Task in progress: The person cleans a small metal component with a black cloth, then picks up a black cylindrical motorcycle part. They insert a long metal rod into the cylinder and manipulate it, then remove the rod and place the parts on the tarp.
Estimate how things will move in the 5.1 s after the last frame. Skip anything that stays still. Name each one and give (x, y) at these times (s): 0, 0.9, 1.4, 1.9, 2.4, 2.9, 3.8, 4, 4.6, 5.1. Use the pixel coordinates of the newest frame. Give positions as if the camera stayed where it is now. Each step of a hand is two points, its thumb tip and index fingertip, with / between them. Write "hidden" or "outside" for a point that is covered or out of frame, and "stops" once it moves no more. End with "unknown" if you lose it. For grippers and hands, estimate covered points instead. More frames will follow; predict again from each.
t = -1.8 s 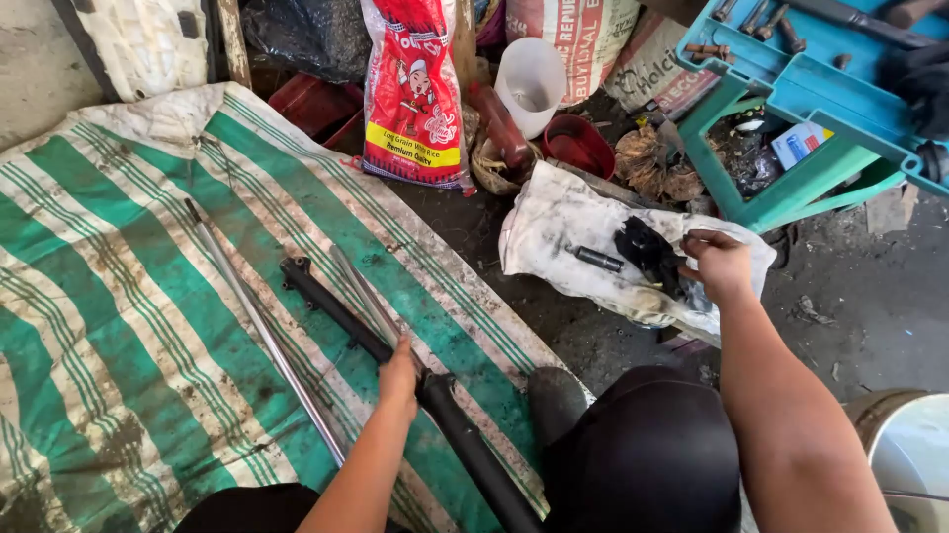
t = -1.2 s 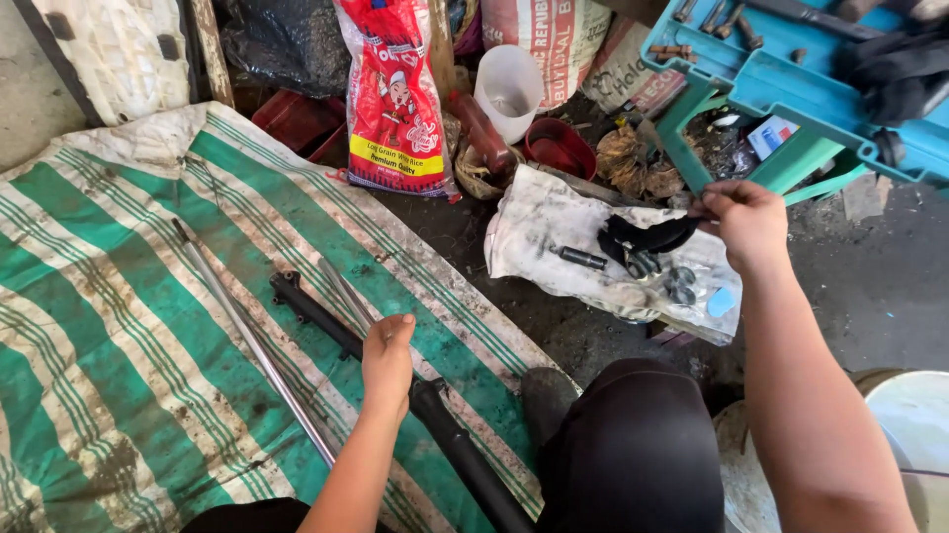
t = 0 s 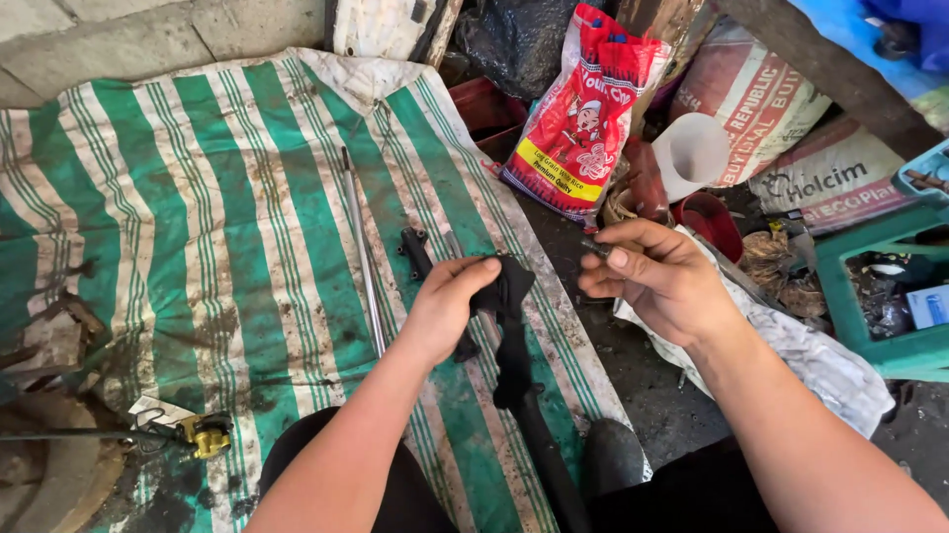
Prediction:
black cloth: (509, 318) (461, 303) (478, 287) (467, 255) (546, 311) (509, 287) (533, 290) (523, 299) (533, 299) (515, 296)
small metal bolt: (596, 247) (534, 300) (524, 310) (544, 289) (523, 281) (502, 273) (505, 276) (510, 278) (527, 284) (542, 289)
left hand: (497, 262)/(512, 284) (455, 235)/(443, 258) (472, 305)/(456, 301) (413, 279)/(443, 230) (523, 309)/(549, 306) (497, 271)/(489, 258) (501, 286)/(483, 271) (529, 303)/(510, 273) (509, 302)/(506, 279) (433, 262)/(457, 247)
right hand: (614, 258)/(600, 238) (546, 301)/(533, 285) (536, 313)/(524, 302) (555, 291)/(544, 279) (549, 297)/(537, 290) (517, 338)/(520, 279) (561, 306)/(566, 275) (538, 321)/(538, 280) (547, 299)/(543, 285) (548, 303)/(550, 281)

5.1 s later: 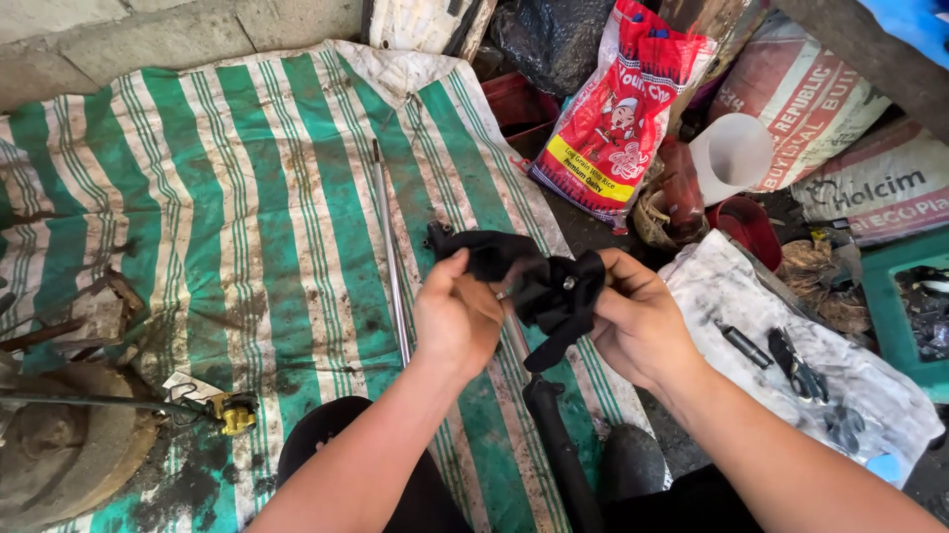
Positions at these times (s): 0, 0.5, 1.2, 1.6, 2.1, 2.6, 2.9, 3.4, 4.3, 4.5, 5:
black cloth: (541, 289) (562, 295) (564, 316) (563, 312) (557, 320) (550, 340) (553, 356) (553, 349) (542, 318) (547, 343) (546, 321)
left hand: (460, 251)/(485, 237) (532, 305)/(541, 268) (539, 304)/(547, 299) (539, 316)/(540, 303) (527, 324)/(538, 319) (518, 325)/(536, 320) (521, 333)/(538, 324) (520, 329)/(531, 317) (519, 327)/(525, 325) stops
right hand: (575, 297)/(579, 274) (585, 310)/(593, 283) (582, 303)/(580, 300) (582, 311)/(593, 301) (590, 322)/(585, 328) (583, 325)/(567, 311) (573, 327)/(564, 324) (579, 328)/(564, 308) (578, 329)/(564, 310) (578, 327)/(564, 307) (573, 320)/(566, 317)

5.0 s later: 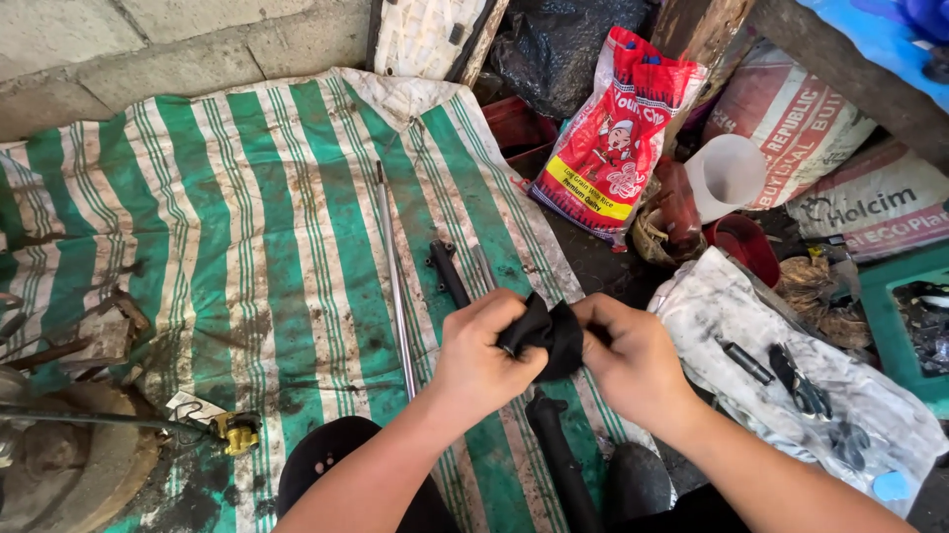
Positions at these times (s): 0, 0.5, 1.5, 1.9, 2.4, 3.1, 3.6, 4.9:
black cloth: (546, 335) (547, 370) (553, 333) (543, 342) (544, 339) (559, 348) (562, 359) (552, 335)
small metal bolt: hidden hidden (537, 313) (541, 317) (534, 333) (557, 333) (561, 333) (546, 323)
left hand: (520, 342)/(526, 338) (518, 334)/(520, 339) (505, 328)/(511, 317) (524, 313)/(515, 317) (532, 319)/(510, 326) (518, 341)/(530, 327) (521, 350)/(529, 333) (511, 342)/(513, 328)
right hand: (572, 334)/(565, 330) (568, 338)/(562, 318) (594, 312)/(585, 301) (591, 328)/(582, 311) (592, 337)/(596, 337) (578, 345)/(584, 315) (576, 337)/(574, 329) (569, 347)/(568, 295)

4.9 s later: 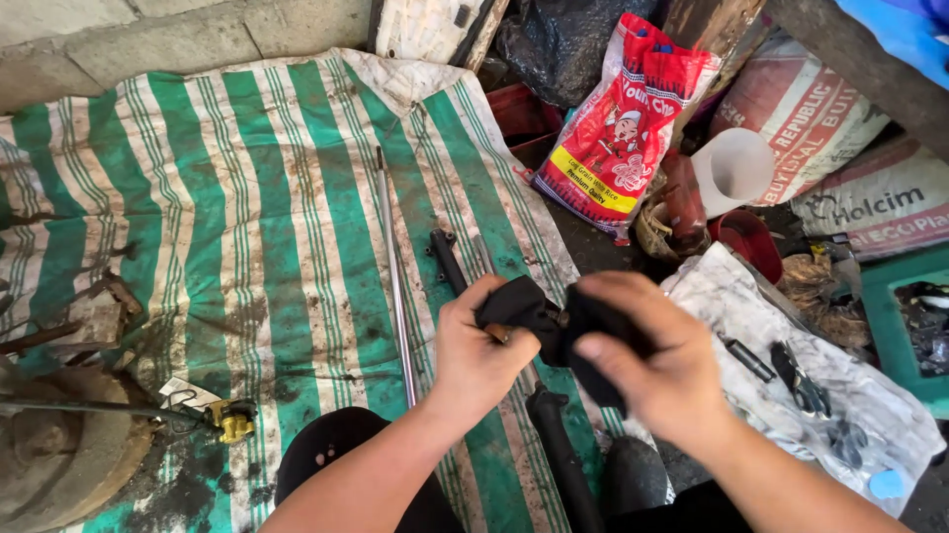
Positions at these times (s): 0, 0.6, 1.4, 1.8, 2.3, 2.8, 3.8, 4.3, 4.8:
black cloth: (564, 329) (579, 349) (562, 350) (534, 346) (526, 344) (544, 344) (550, 316) (538, 321) (571, 354)
small metal bolt: (559, 317) (583, 309) (632, 281) (742, 300) (732, 313) stops
small metal bolt: hidden hidden hidden hidden hidden hidden (841, 200) (641, 315) (605, 325)
left hand: (520, 334)/(524, 321) (550, 323)/(555, 301) (568, 340)/(572, 328) (529, 333)/(548, 310) (528, 332)/(532, 315) (543, 336)/(555, 311) (545, 300)/(556, 273) (538, 323)/(549, 284) (551, 345)/(544, 364)
right hand: (583, 342)/(582, 288) (594, 311)/(580, 293) (628, 292)/(622, 279) (737, 295)/(743, 300) (767, 327)/(766, 317) outside (878, 207)/(845, 178) (668, 322)/(642, 294) (616, 337)/(604, 316)

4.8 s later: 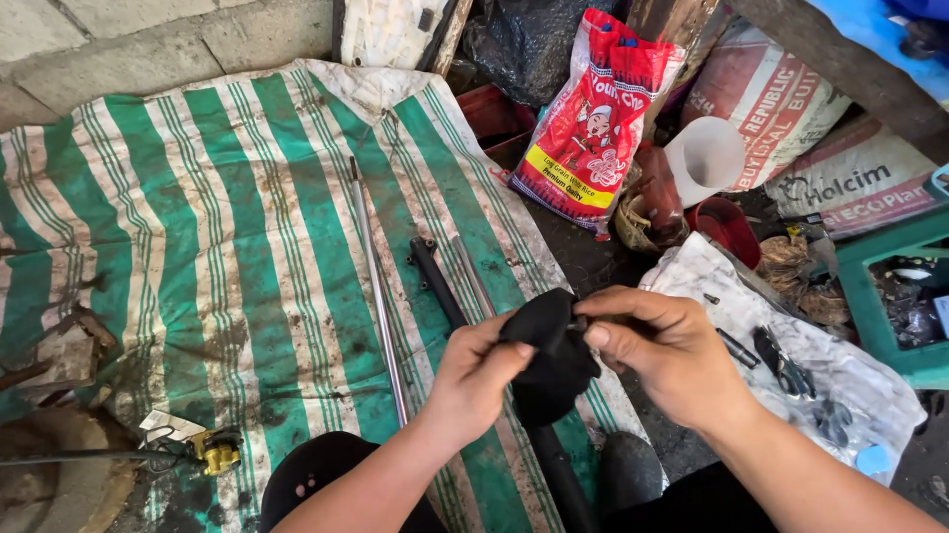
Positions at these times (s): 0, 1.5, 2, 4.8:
black cloth: (549, 355) (398, 274) (412, 264) (496, 354)
small metal bolt: (580, 323) (405, 230) (410, 242) hidden
left hand: (528, 348)/(522, 367) (406, 247)/(388, 243) (402, 259)/(395, 253) (477, 328)/(493, 296)
right hand: (591, 335)/(579, 314) (574, 362)/(566, 368) (536, 293)/(525, 329) unknown

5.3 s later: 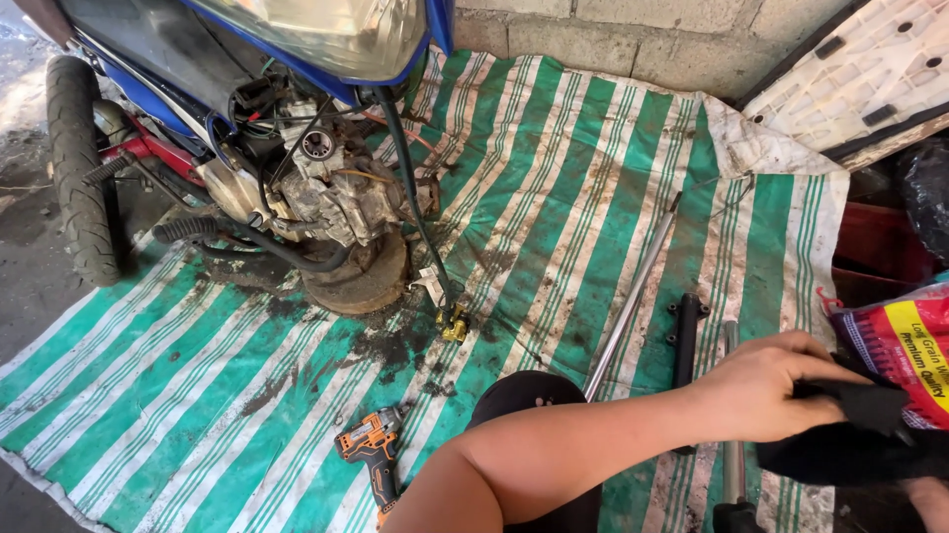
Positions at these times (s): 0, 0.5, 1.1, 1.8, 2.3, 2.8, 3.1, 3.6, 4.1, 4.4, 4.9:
black cloth: (848, 437) (848, 472) (835, 479) (840, 470) (844, 479) (843, 484) (838, 471) (832, 459) (832, 460) (840, 459) (823, 463)
left hand: (843, 412)/(876, 387) (845, 439)/(880, 416) (841, 452)/(861, 412) (846, 450)/(862, 415) (846, 445)/(862, 423) (843, 441)/(855, 423) (841, 440)/(856, 426) (835, 429)/(846, 419) (837, 427)/(836, 424) (836, 428)/(842, 427) (826, 438)/(823, 427)

